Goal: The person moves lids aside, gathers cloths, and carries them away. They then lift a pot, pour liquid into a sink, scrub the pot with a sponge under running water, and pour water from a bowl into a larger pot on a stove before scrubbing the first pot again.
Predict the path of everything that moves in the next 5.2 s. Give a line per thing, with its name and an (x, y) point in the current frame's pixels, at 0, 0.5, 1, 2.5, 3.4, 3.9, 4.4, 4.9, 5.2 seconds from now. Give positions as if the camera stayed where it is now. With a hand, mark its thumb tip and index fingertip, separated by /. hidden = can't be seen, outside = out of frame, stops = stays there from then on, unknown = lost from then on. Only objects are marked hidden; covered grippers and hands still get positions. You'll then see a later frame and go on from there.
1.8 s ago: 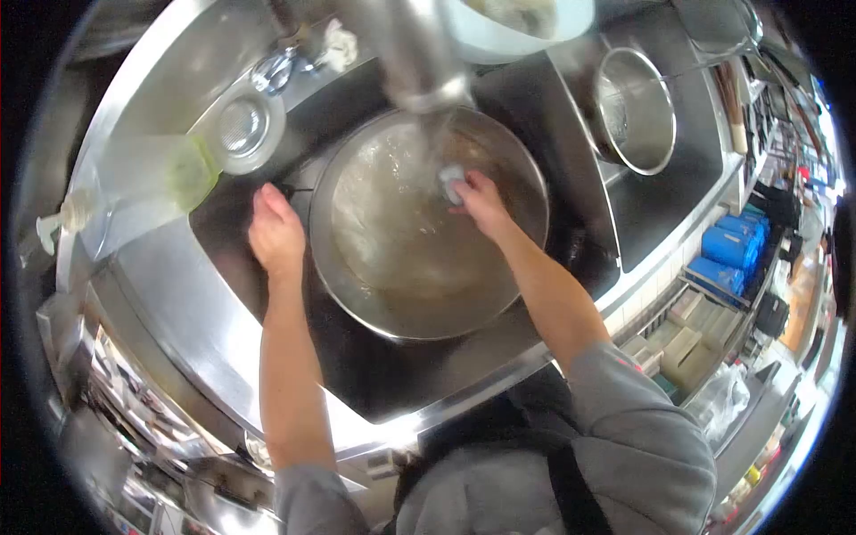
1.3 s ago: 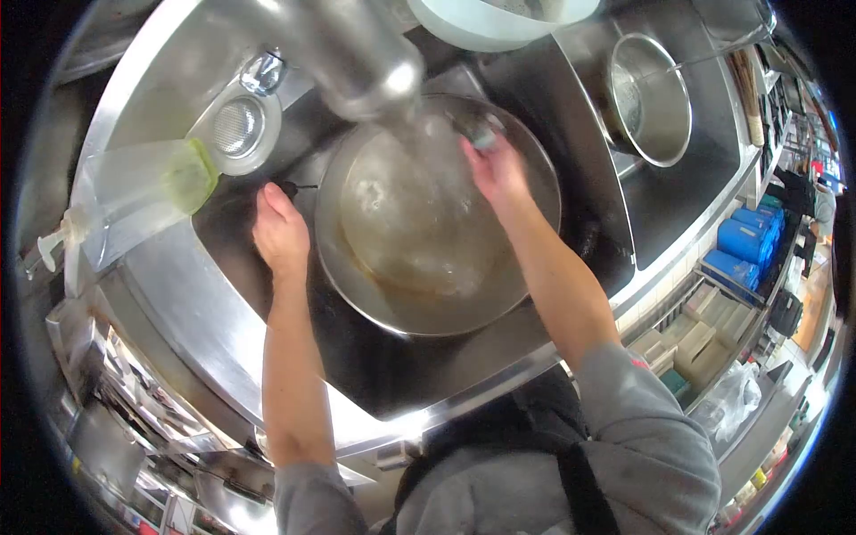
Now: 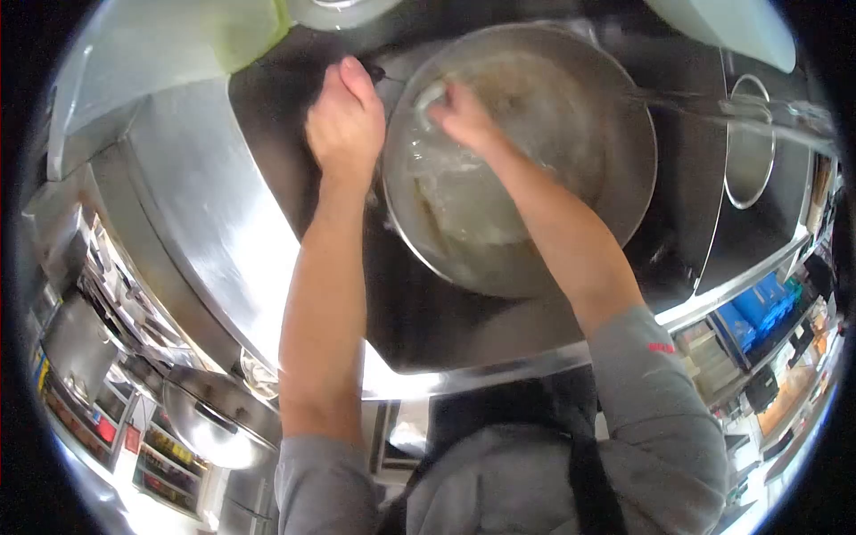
large steel pot: (519, 160) (508, 179) (505, 180) (500, 173) (501, 171) (496, 167) (500, 180) (512, 188) (517, 181)
grey scouring sponge: (431, 102) (482, 260) (409, 243) (576, 220) hidden hidden hidden (424, 252) (547, 287)
right hand: (434, 109)/(437, 99) (478, 272)/(477, 250) (405, 235)/(413, 216) (565, 216)/(563, 203) (576, 137)/(570, 122) (436, 188)/(436, 186) (583, 203)/(573, 189) (427, 258)/(425, 237) (554, 295)/(542, 274)

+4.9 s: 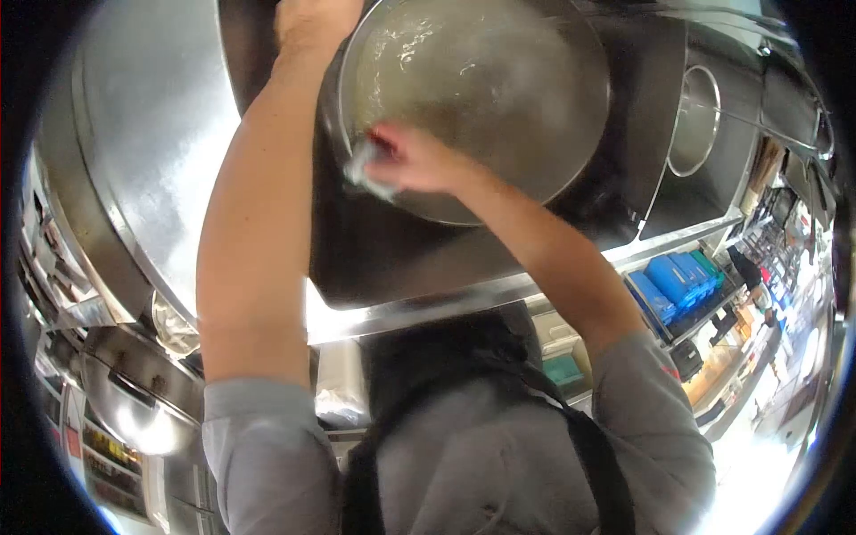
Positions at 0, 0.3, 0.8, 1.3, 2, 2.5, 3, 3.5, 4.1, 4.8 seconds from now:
large steel pot: (475, 102) (480, 96) (473, 94) (473, 105) (476, 88) (486, 86) (489, 86) (488, 84) (484, 80) (492, 90)
grey scouring sponge: (368, 167) (491, 218) (449, 222) (534, 207) (424, 216) (374, 16) (591, 30) (574, 15) (531, 2) outside
right hand: (372, 172)/(369, 152) (499, 226)/(486, 206) (460, 227)/(449, 209) (542, 215)/(531, 194) (429, 226)/(419, 206) (370, 10)/(385, 11) (602, 25)/(592, 31) (575, 13)/(573, 5) (516, 153)/(514, 142) outside

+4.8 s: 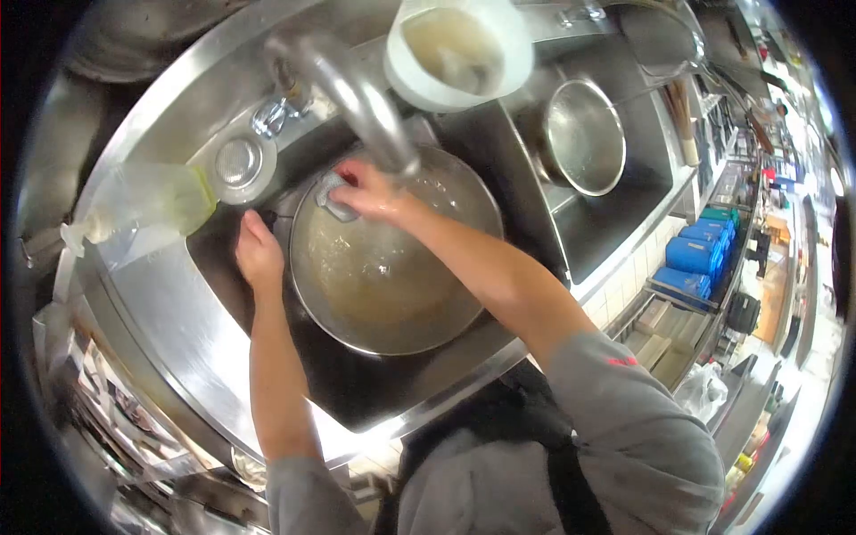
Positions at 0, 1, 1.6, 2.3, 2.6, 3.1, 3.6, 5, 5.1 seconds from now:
large steel pot: (396, 249) (394, 249) (394, 249) (395, 250) (389, 284) (405, 342) (362, 327) (361, 353) (359, 359)
grey scouring sponge: (336, 195) (527, 296) (524, 293) (561, 300) (584, 327) (573, 293) (530, 97) (397, 369) (377, 401)
left hand: (251, 211)/(253, 214) (371, 233)/(357, 210) (412, 230)/(393, 217) (533, 262)/(515, 264) (548, 322)/(522, 313) (438, 425)/(414, 418) (342, 440)/(330, 436) (365, 438)/(354, 431) (366, 441)/(355, 436)
right hand: (333, 189)/(331, 180) (531, 315)/(538, 300) (528, 311)/(534, 295) (567, 310)/(571, 297) (590, 332)/(593, 324) (584, 301)/(586, 283) (551, 108)/(548, 65) (411, 368)/(396, 354) (391, 409)/(374, 402)

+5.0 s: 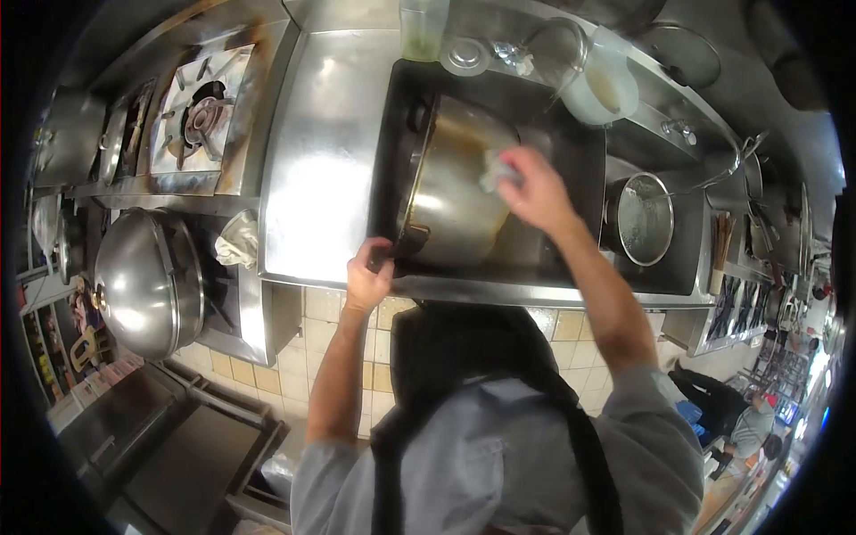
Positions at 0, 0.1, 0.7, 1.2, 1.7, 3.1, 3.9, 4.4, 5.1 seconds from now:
grey scouring sponge: (499, 171) (471, 183) (460, 145) (440, 143) (443, 206) (430, 197) (619, 88) (600, 86) (600, 86)
right hand: (507, 177)/(509, 158) (468, 200)/(469, 179) (461, 140)/(462, 126) (451, 121)/(452, 111) (446, 201)/(440, 184) (440, 186)/(437, 170) (634, 82)/(639, 71) (605, 242)/(602, 238) (587, 342)/(588, 337)

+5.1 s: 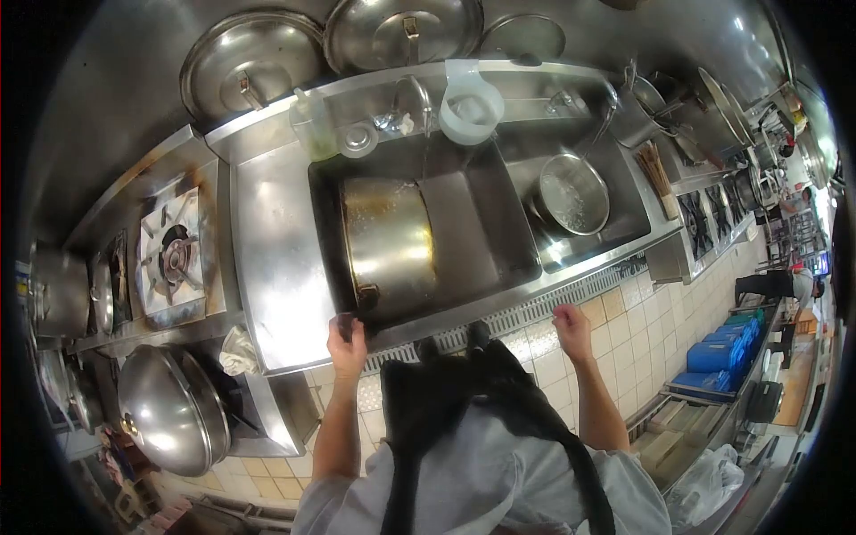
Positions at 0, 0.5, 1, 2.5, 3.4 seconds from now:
large steel pot: (388, 243) (383, 246) (381, 245) (484, 217) (441, 225)
left hand: (355, 324)/(346, 315) (347, 322)/(342, 316) (346, 327)/(338, 318) (525, 230)/(503, 218) (507, 229)/(499, 230)
right hand: (559, 317)/(557, 313) (542, 246)/(538, 241) (499, 184)/(493, 179) (607, 300)/(605, 297) (585, 237)/(581, 234)

